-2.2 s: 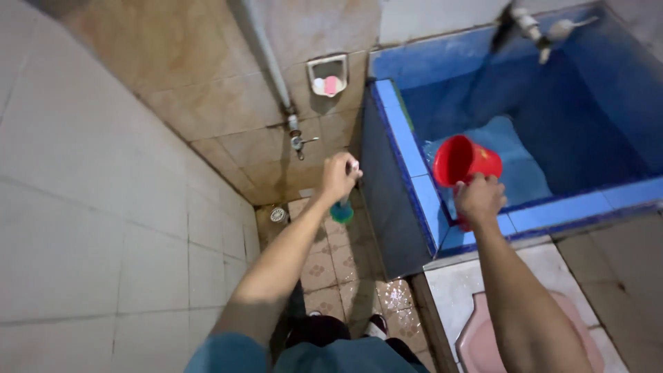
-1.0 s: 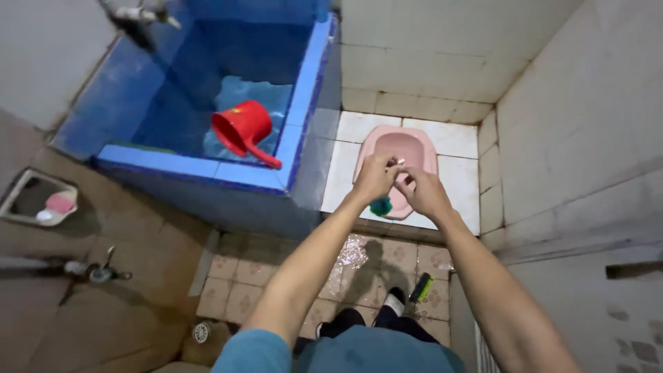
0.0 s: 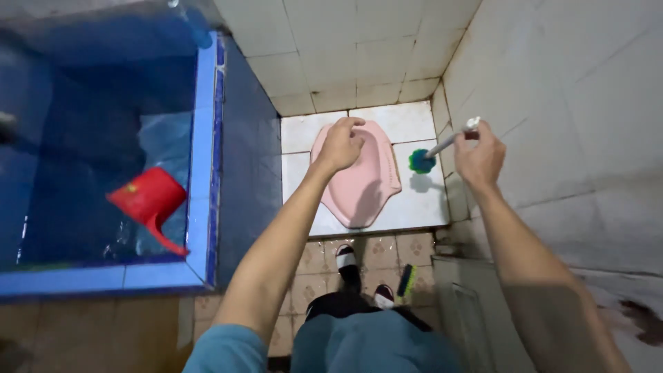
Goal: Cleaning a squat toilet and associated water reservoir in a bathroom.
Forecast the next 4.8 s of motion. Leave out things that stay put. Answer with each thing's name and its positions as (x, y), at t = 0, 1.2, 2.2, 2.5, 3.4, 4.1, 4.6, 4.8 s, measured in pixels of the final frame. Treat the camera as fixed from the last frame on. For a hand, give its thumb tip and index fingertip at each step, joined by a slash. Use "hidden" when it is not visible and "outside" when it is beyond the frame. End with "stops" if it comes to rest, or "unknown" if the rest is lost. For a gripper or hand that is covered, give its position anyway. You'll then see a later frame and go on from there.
long-handled toilet brush with blue-green head: (437, 149) (429, 115) (431, 110) stops
black scrub brush with lime bristles: (407, 281) (407, 281) (407, 281) (407, 281) (407, 281) (405, 280) (391, 278) (388, 278)
left hand: (363, 141)/(364, 124) (380, 84)/(379, 74) (385, 126)/(390, 111) (393, 174)/(402, 160) (408, 261)/(417, 257) (401, 288)/(416, 287) (389, 286)/(401, 280) (393, 285)/(401, 283)
right hand: (460, 133)/(468, 129) (444, 82)/(446, 82) (458, 153)/(461, 151) (461, 220)/(458, 221) (431, 305)/(433, 306) (414, 304)/(417, 302) (404, 298)/(409, 295) (402, 288)/(406, 286)

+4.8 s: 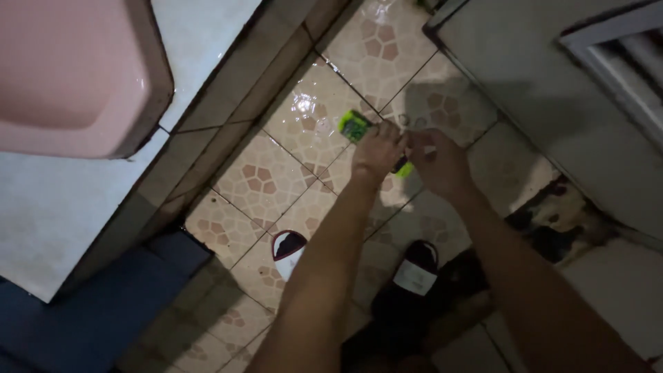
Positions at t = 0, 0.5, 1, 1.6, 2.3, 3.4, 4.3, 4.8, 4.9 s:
black scrub brush with lime bristles: (375, 143) (360, 149) (298, 20) outside outside outside outside stops
left hand: (392, 151)/(401, 135) (367, 165)/(348, 127) (245, 8)/outside outside outside outside unknown
right hand: (411, 149)/(415, 137) (383, 168)/(398, 131) (268, 74)/(311, 20) unknown

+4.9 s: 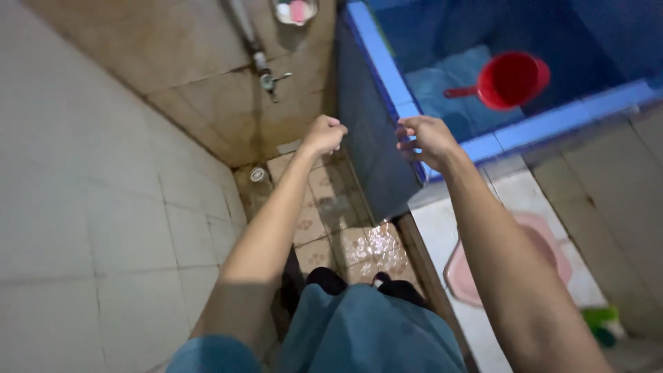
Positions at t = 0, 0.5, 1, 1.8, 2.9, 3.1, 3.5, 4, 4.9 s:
red plastic water dipper: (511, 81) (511, 81) (511, 81) (511, 81) (528, 79) (520, 80) (494, 56) (452, 92) (362, 69)
left hand: (343, 129)/(341, 136) (276, 152)/(274, 144) (282, 132)/(285, 128) (314, 107)/(319, 113) (526, 79)/(518, 64) (510, 69)/(508, 64) (477, 48)/(473, 45) (412, 63)/(409, 62) (324, 115)/(327, 119)
right hand: (403, 122)/(399, 124) (324, 126)/(319, 126) (296, 85)/(292, 55) (332, 98)/(326, 99) (543, 108)/(551, 120) (539, 107)/(548, 117) (493, 73)/(480, 91) (444, 107)/(447, 120) (313, 88)/(315, 99)

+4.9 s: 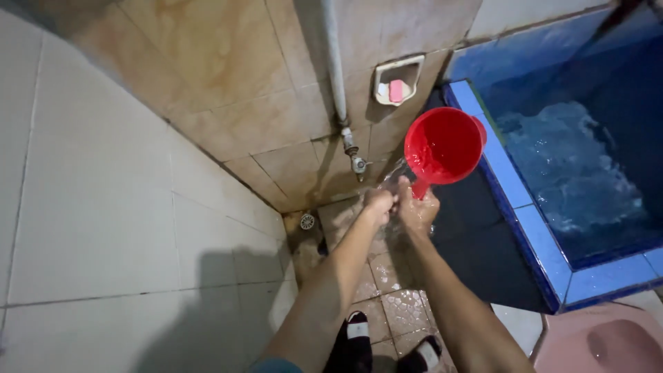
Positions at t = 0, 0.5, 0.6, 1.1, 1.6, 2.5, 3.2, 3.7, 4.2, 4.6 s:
red plastic water dipper: (444, 146) (435, 154) (439, 157) (443, 166) (439, 156) (541, 148) (541, 148) (541, 148) hidden hidden
left hand: (398, 190)/(400, 195) (396, 187)/(403, 191) (394, 185)/(401, 189) (402, 189)/(404, 191) (414, 188)/(413, 188) (583, 325)/(573, 302) outside outside outside outside
right hand: (403, 179)/(402, 189) (402, 187)/(400, 197) (401, 185)/(399, 196) (411, 194)/(408, 204) (419, 196)/(424, 200) (578, 323)/(572, 326) outside outside outside outside

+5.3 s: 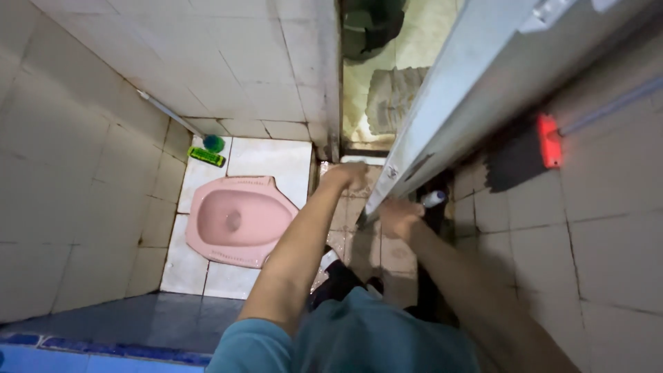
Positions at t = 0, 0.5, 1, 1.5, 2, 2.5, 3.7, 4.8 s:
pale bathroom door with vent: (497, 93) (368, 139) (368, 139) (368, 139) (368, 139) (368, 139) (497, 116) (530, 237)
white bottle with blue cap: (433, 199) (433, 199) (433, 199) (436, 195) (425, 207) (360, 187) (335, 155) (446, 101)
left hand: (361, 181)/(366, 172) (402, 201)/(402, 169) (420, 191)/(424, 160) (423, 192)/(424, 171) (377, 200)/(366, 189) (349, 160)/(341, 142) (274, 108)/(281, 105) (372, 85)/(381, 64)
right hand: (387, 226)/(387, 214) (444, 209)/(452, 192) (463, 212)/(474, 198) (437, 204)/(441, 193) (423, 208)/(425, 200) (368, 185)/(365, 176) (344, 151)/(353, 145) (462, 108)/(480, 98)

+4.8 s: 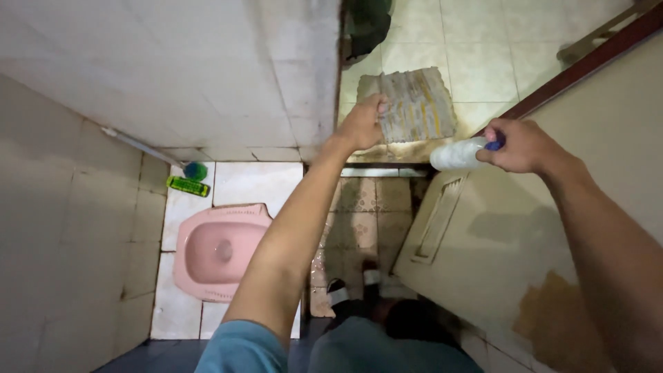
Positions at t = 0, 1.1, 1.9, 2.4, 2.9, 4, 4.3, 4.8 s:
white bottle with blue cap: (463, 153) outside outside (270, 13) (261, 86) (274, 122) stops
left hand: (375, 126)/(384, 103) (371, 11)/outside (289, 22)/(263, 20) (273, 67)/(252, 74) (269, 106)/(249, 112) (283, 120)/(265, 128) (271, 106)/(251, 111) (263, 44)/(240, 39)
right hand: (479, 158)/(497, 147) outside outside (275, 11)/(265, 9) (267, 85)/(259, 85) (282, 115)/(268, 120) (271, 95)/(256, 96) (264, 19)/(250, 15)

